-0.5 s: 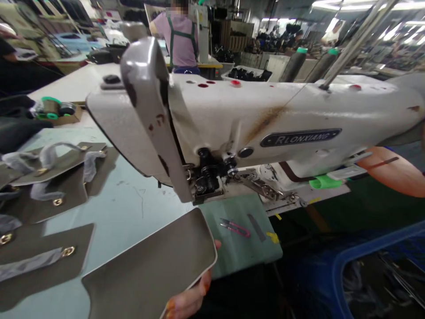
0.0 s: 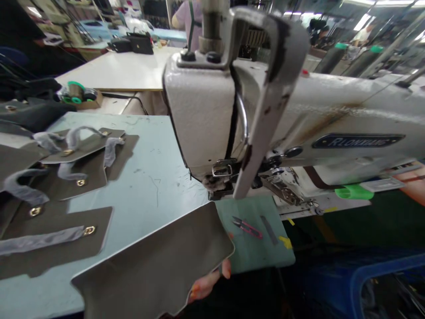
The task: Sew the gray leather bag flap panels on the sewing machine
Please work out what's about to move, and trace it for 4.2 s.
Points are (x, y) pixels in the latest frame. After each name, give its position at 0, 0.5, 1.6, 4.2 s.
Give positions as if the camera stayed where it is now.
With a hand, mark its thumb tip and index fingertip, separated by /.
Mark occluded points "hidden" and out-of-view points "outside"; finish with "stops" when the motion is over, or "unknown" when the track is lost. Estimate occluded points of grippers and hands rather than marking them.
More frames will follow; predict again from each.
gray leather flap panel with wrapped handle: hidden (178, 248) (141, 192) (163, 167)
gray leather flap panel with wrapped handle: (48, 244) (48, 244) (63, 239) (140, 244)

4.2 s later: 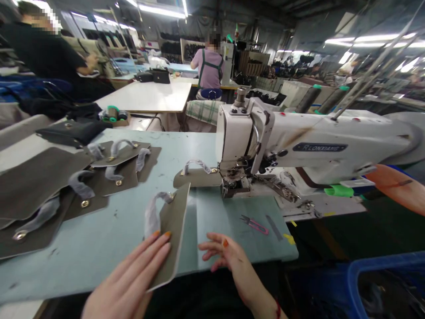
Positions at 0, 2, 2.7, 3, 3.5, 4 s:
gray leather flap panel with wrapped handle: (166, 235) (220, 183) (218, 183) (219, 180) (216, 178) (213, 176)
left hand: (153, 275)/(170, 248) (223, 178)/(218, 175) (222, 189)/(217, 196) (223, 189)/(220, 194) (221, 186)/(214, 194) (221, 185)/(210, 193)
right hand: (223, 236)/(208, 235) (225, 191)/(218, 202) (224, 190)/(218, 202) (224, 191)/(218, 202) (224, 188)/(216, 197) (224, 198)/(216, 207)

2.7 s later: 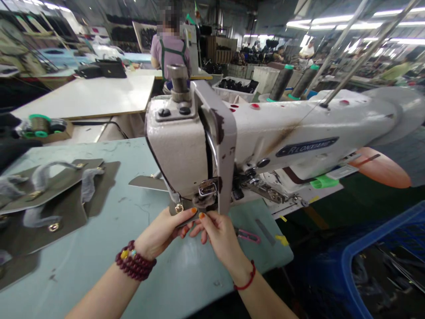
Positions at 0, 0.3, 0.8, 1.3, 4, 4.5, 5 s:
gray leather flap panel with wrapped handle: (185, 213) (185, 208) (182, 204) (177, 202) (161, 239) stops
pink thread snips: (247, 235) (247, 235) (247, 235) (247, 235) (182, 211) (175, 214) (243, 226)
left hand: (197, 210)/(193, 220) (198, 210)/(196, 215) (196, 206)/(189, 217) (195, 204)/(182, 218) unknown
right hand: (199, 212)/(194, 228) (200, 211)/(194, 228) (200, 207)/(192, 220) (201, 221)/(193, 234) (187, 218)/(190, 217) (180, 222)/(183, 223) (246, 228)/(242, 225)

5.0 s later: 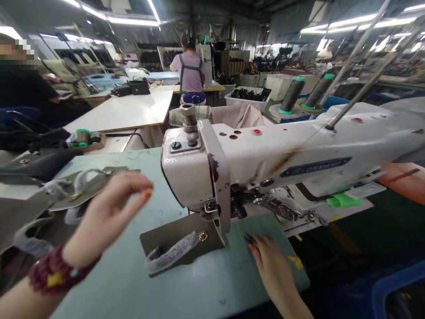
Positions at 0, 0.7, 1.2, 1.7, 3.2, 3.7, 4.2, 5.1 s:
gray leather flap panel with wrapped handle: (181, 245) (148, 256) (155, 245) (166, 239) (162, 242) (163, 236) (176, 230) (165, 233)
pink thread snips: (252, 242) (255, 252) stops
right hand: (254, 244)/(252, 240) (211, 238)/(202, 246) (213, 230)/(210, 249) (217, 229)/(208, 241) (210, 231)/(201, 241) (209, 224)/(202, 233) (209, 216)/(208, 240) (214, 219)/(209, 240)

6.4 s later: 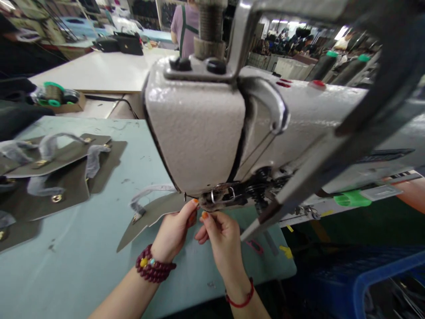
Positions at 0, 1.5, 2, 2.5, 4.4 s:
gray leather flap panel with wrapped handle: (153, 217) (159, 243) (166, 271) (202, 277) (202, 285)
right hand: (205, 211)/(200, 229) (191, 208)/(182, 212) (195, 214)/(195, 231) (204, 215)/(209, 231) (205, 247)/(205, 264)

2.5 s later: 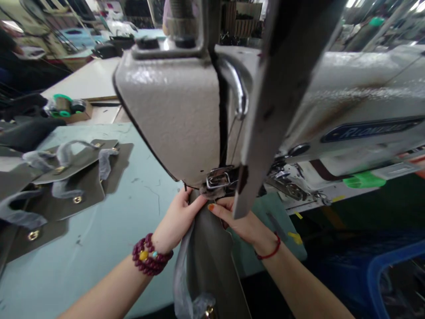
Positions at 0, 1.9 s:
right hand: (209, 205)/(215, 220) (213, 235)/(214, 251)

